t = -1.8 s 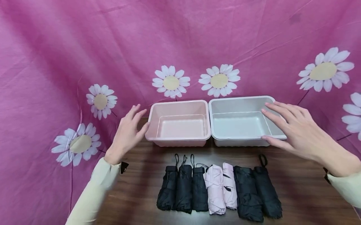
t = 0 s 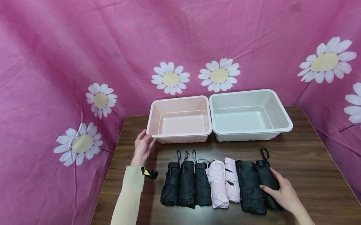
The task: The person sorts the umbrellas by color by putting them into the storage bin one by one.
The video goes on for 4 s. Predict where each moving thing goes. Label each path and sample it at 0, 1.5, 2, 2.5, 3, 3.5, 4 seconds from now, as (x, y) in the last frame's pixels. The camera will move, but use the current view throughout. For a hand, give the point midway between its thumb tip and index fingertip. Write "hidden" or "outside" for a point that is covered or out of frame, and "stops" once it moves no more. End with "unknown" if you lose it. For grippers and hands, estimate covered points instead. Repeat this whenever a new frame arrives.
black folded umbrella: (269, 184) (270, 177) (277, 168) (274, 159) (267, 149) (262, 138) (255, 128)
right hand: (273, 177) (279, 171) (287, 164) (286, 155) (279, 145) (274, 134) (265, 123)

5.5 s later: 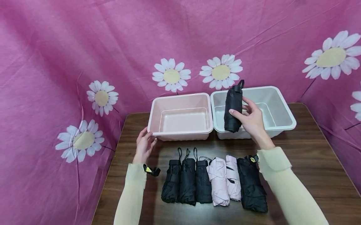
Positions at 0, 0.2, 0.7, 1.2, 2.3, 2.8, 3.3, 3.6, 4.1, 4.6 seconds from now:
black folded umbrella: (234, 109) (232, 109) (231, 109) (230, 108) (243, 117) stops
right hand: (242, 102) (241, 102) (239, 102) (238, 101) (258, 106) (269, 114) (271, 132) (263, 149) (259, 168) (258, 174)

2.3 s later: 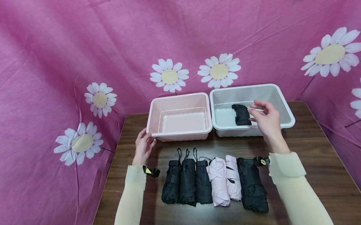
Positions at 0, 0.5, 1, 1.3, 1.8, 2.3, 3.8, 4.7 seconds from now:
right hand: (256, 105) (267, 113) (270, 132) (262, 149) (259, 167) (257, 173) stops

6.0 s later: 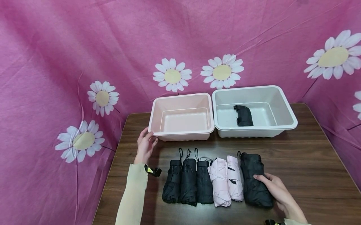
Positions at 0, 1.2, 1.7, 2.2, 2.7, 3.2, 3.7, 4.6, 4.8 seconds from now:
black folded umbrella: (256, 180) hidden hidden hidden (271, 130) hidden hidden (256, 109) (253, 109)

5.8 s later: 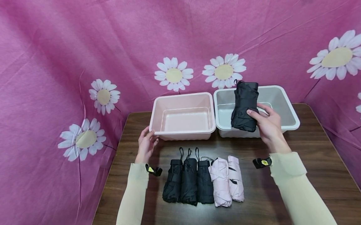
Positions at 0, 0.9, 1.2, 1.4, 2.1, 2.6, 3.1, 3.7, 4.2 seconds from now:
black folded umbrella: (245, 107) (241, 106) (230, 116) stops
right hand: (256, 107) (253, 104) (254, 106) (256, 107) (260, 119) (246, 149) (240, 168) (240, 173) (240, 174)

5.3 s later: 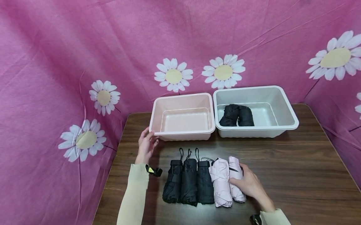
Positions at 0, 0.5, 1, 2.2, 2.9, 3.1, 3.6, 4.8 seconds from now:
pink folded umbrella with black strap: (237, 179) (238, 179) (239, 177) (242, 163) (241, 158) (240, 156) (240, 151) (232, 133)
right hand: (241, 173) (242, 173) (243, 171) (250, 159) (247, 156) (246, 153) (246, 147) (241, 132)

